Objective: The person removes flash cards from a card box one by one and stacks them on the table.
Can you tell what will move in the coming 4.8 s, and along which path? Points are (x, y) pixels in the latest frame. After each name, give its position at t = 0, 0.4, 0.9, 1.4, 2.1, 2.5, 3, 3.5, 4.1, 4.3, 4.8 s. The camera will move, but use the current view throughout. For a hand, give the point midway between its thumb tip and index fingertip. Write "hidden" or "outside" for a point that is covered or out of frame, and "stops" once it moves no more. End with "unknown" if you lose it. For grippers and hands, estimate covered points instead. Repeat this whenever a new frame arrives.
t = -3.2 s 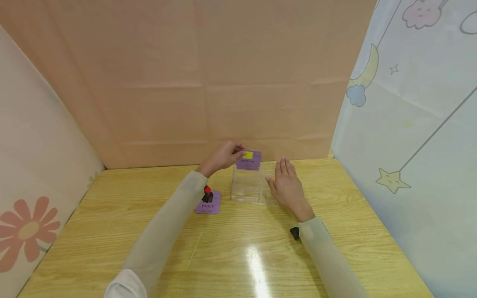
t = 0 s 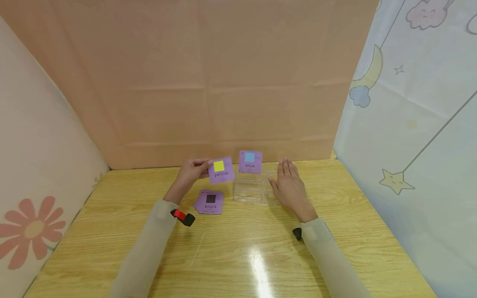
purple flash card with yellow square: (221, 171) (217, 183) (212, 189) (211, 198) (210, 199) stops
left hand: (214, 163) (210, 174) (205, 182) (205, 190) (206, 190) (205, 190) (203, 190) (202, 190) (201, 186) (202, 184) (206, 177)

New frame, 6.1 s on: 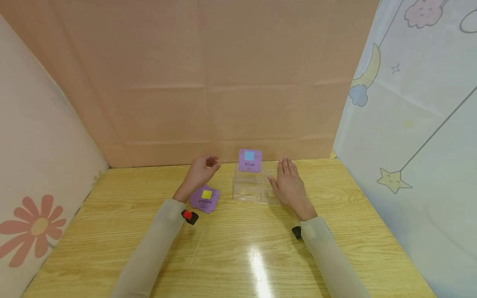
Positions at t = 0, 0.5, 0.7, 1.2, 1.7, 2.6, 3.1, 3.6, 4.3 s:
left hand: (222, 162) (229, 158) (231, 158) (237, 153) (245, 152) (255, 153) (255, 153) (250, 153) (247, 158)

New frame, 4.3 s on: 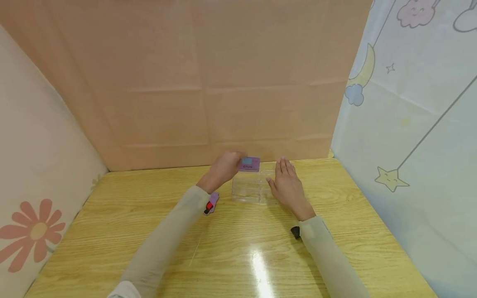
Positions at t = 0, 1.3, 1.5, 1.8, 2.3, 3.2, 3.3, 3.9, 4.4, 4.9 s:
purple flash card with blue square: (248, 164) (240, 160) (232, 163) (223, 169) (208, 187) (204, 201) (204, 201) (202, 203) stops
left hand: (247, 161) (236, 153) (229, 155) (219, 161) (203, 178) (202, 192) (202, 193) (202, 193) (201, 191) (196, 190)

